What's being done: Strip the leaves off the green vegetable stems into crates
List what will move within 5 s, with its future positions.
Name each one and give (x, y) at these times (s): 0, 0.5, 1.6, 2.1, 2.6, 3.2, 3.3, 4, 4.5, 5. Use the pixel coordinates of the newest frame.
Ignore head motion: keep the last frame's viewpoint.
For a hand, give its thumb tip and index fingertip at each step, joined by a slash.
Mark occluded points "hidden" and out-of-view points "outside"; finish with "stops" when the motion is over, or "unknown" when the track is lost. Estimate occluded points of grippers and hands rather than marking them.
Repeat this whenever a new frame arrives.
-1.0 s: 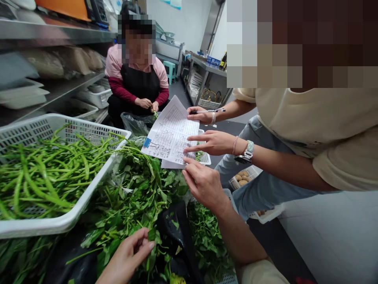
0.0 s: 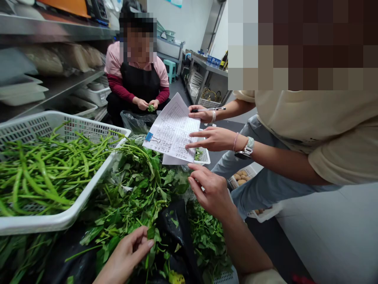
short leafy green stem: (151, 219) (152, 219) hidden hidden (146, 219) (145, 237) (146, 235) (151, 229) (136, 237) (25, 210)
right hand: (192, 178)/(190, 184) (202, 149)/(194, 146) (199, 159)/(192, 157) (199, 156)/(192, 152) (179, 217)/(173, 211) (162, 231)/(163, 242) (166, 216)/(166, 225) (162, 206)/(153, 216) (154, 218)/(144, 232) (150, 220)/(153, 210)

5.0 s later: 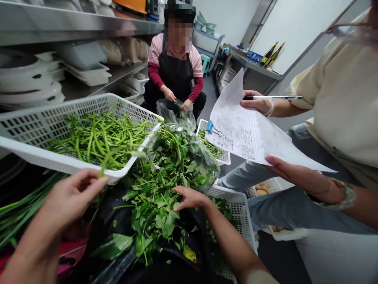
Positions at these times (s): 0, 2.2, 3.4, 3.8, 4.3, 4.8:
thick forked green stem: hidden (175, 185) (174, 179) (181, 199) (172, 200) (172, 198)
left hand: (114, 177)/(107, 181) (153, 141)/(154, 146) (190, 176)/(182, 176) (195, 209)/(194, 186) (181, 198)/(181, 187) (184, 204)/(181, 200)
right hand: (176, 196)/(178, 189) (199, 214)/(187, 221) (225, 195)/(228, 204) (185, 206)/(181, 199) (173, 237)/(164, 236) (173, 210)/(169, 213)

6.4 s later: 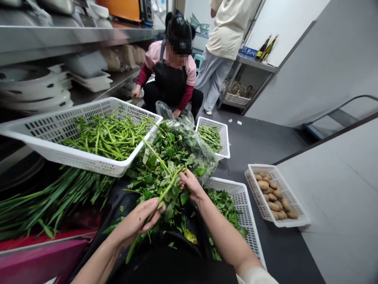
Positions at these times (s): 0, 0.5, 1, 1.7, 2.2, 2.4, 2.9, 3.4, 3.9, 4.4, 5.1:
thick forked green stem: (162, 197) (144, 201) (90, 151) (100, 150) stops
thick leafy green stem: hidden hidden hidden (161, 160) (161, 169) (162, 165) (162, 157) (169, 156) (183, 166) (181, 171) (183, 182)
left hand: (162, 200)/(163, 208) (150, 199)/(143, 208) (92, 142)/(98, 156) (165, 148)/(165, 148) (161, 151)/(163, 149) (163, 152)/(163, 151) (169, 163)/(169, 162) (180, 172)/(182, 172) (185, 184)/(178, 193) (183, 189)/(175, 198) (182, 180)/(182, 183)
right hand: (178, 171)/(176, 172) (173, 173)/(172, 173) (156, 186)/(158, 176) (180, 160)/(175, 163) (170, 188)/(171, 189) (169, 188)/(169, 191) (174, 178)/(174, 179) unknown

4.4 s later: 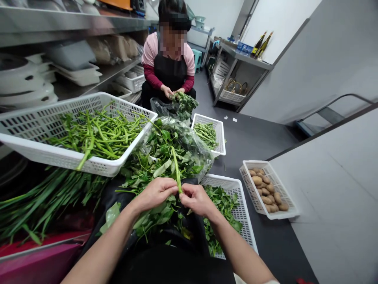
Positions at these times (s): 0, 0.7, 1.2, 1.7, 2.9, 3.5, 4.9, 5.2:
thick leafy green stem: (177, 170) (179, 181) (186, 184) (184, 193) hidden hidden hidden hidden
slender leafy green stem: hidden hidden hidden hidden hidden (172, 168) (171, 174) (154, 186)
left hand: (180, 188)/(172, 197) (179, 179)/(179, 182) (162, 169)/(157, 177) (167, 174)/(165, 182) (163, 182)/(166, 176) (159, 184)/(163, 180) (172, 177)/(170, 180) (160, 164)/(156, 169)
right hand: (181, 196)/(187, 201) (196, 213)/(203, 215) (204, 210)/(207, 216) (204, 213)/(208, 220) unknown

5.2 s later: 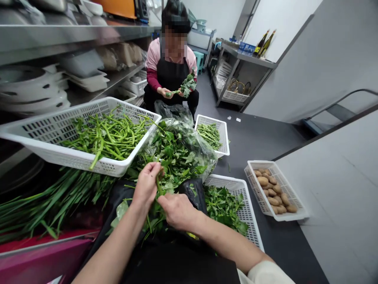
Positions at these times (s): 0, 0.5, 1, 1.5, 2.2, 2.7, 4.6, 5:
slender leafy green stem: (159, 185) (162, 176) (160, 171) (154, 163) (151, 176) hidden hidden hidden
long leafy green stem: hidden hidden hidden hidden hidden hidden (166, 164) (152, 147)
left hand: (165, 164)/(161, 169) (163, 161)/(160, 164) (162, 157)/(165, 161) (147, 143)/(151, 150) (134, 145)/(131, 145) (121, 113)/(114, 112) (152, 135)/(150, 140) (146, 131)/(144, 132)
right hand: (167, 200)/(164, 199) (164, 172)/(164, 178) (158, 180)/(156, 179) (164, 171)/(163, 165) (150, 196)/(154, 207) (169, 163)/(168, 163) (179, 184)/(179, 187) (189, 176)/(190, 181)

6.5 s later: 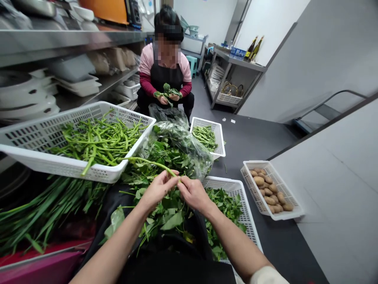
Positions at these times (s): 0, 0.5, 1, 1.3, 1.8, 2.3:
long leafy green stem: (151, 163) (157, 160) (162, 166) (141, 166) (167, 164) (163, 159)
left hand: (181, 175)/(176, 180) (150, 157)/(161, 164) unknown
right hand: (177, 184)/(176, 189) (192, 181)/(195, 189) (193, 182)/(195, 186) (198, 172)/(197, 178) (179, 179)/(177, 184) (172, 180)/(175, 184)

